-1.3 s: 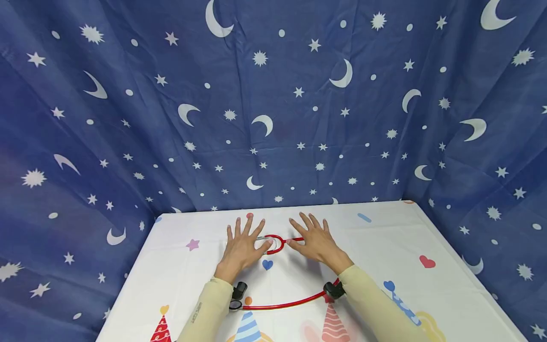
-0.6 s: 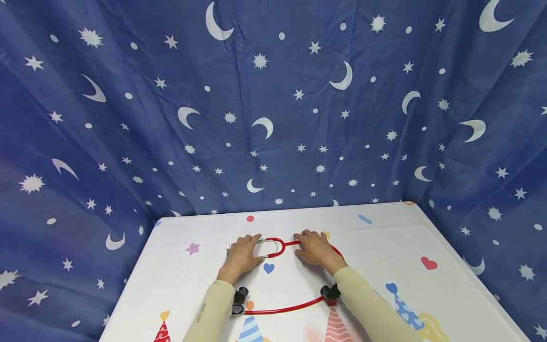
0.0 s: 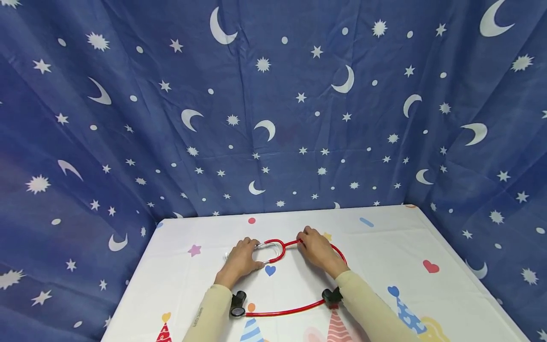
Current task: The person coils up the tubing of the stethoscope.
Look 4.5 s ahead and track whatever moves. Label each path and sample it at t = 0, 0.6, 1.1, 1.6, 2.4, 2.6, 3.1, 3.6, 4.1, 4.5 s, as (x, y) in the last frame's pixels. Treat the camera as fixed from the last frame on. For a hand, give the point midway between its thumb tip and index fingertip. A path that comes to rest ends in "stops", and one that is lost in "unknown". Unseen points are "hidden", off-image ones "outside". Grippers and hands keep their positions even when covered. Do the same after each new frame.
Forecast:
red stethoscope: (285, 245) (289, 232) (287, 229) (289, 233) (302, 243) (304, 244) (308, 249) (307, 249) (303, 245) (300, 238)
left hand: (261, 255) (263, 249) (262, 242) (264, 245) (277, 252) (279, 254) (282, 256) (282, 256) (280, 250) (275, 246)
right hand: (297, 242) (301, 231) (310, 232) (321, 221) (302, 212) (297, 210) (290, 217) (286, 227) (290, 234) (287, 243)

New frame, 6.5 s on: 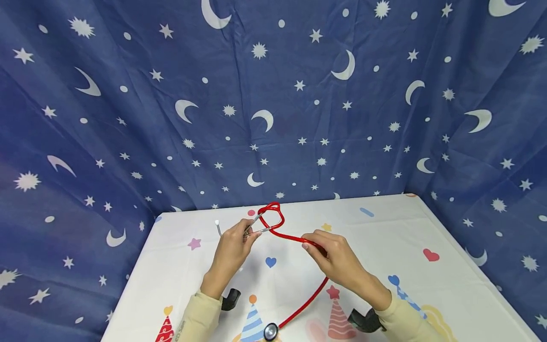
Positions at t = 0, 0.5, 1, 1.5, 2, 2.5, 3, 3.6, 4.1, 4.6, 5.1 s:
red stethoscope: (279, 213) (295, 220) (295, 230) (304, 243) (308, 246) (305, 242) (297, 237) (281, 219) (279, 220) (274, 217) (263, 207)
left hand: (256, 229) (270, 233) (277, 240) (286, 251) (290, 256) (287, 252) (282, 247) (268, 232) (267, 232) (262, 230) (253, 221)
right hand: (302, 244) (299, 228) (297, 222) (301, 222) (298, 223) (297, 228) (296, 238) (288, 244) (289, 254) (289, 258) (295, 256)

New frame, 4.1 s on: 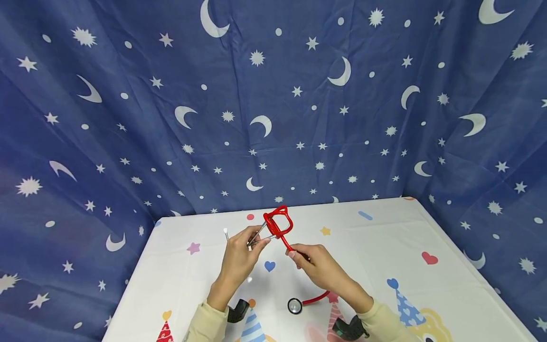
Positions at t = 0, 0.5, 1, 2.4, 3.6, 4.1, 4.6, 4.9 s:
red stethoscope: (277, 223) (272, 221) (261, 210) (298, 247) (303, 255) (282, 237) (271, 228) (268, 227)
left hand: (266, 235) (261, 233) (252, 224) (283, 254) (287, 264) (268, 251) (259, 242) (257, 240)
right hand: (287, 258) (287, 261) (293, 259) (299, 238) (301, 241) (297, 248) (294, 257) (294, 261)

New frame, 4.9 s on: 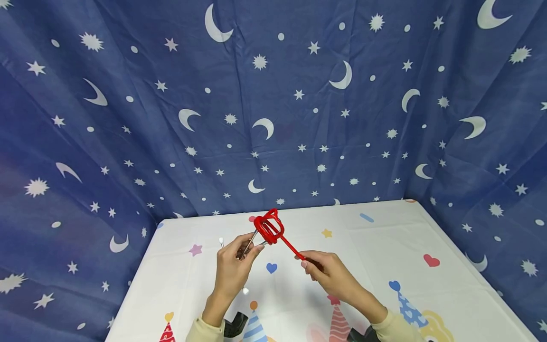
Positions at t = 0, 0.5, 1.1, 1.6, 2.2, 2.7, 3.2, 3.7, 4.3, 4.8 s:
red stethoscope: (270, 228) (271, 229) (275, 231) (281, 235) (295, 245) (297, 248) (293, 240) stops
left hand: (260, 242) (260, 242) (264, 243) (268, 245) (282, 254) (287, 258) (282, 251) stops
right hand: (297, 262) (293, 269) (296, 268) (295, 268) (301, 257) (303, 253) (304, 261) (310, 260) (305, 256) (306, 255)

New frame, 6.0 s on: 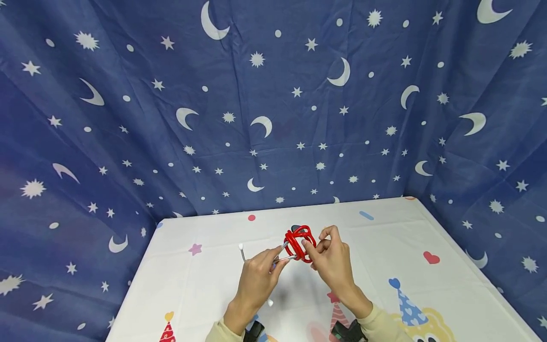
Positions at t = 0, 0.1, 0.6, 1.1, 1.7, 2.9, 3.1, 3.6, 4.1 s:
red stethoscope: (297, 244) (298, 244) (285, 235) (287, 235) (291, 238) (293, 246) (292, 247) (290, 252) (290, 257)
right hand: (309, 243) (309, 241) (297, 249) (296, 250) (300, 249) (303, 245) (301, 246) (300, 251) (301, 257)

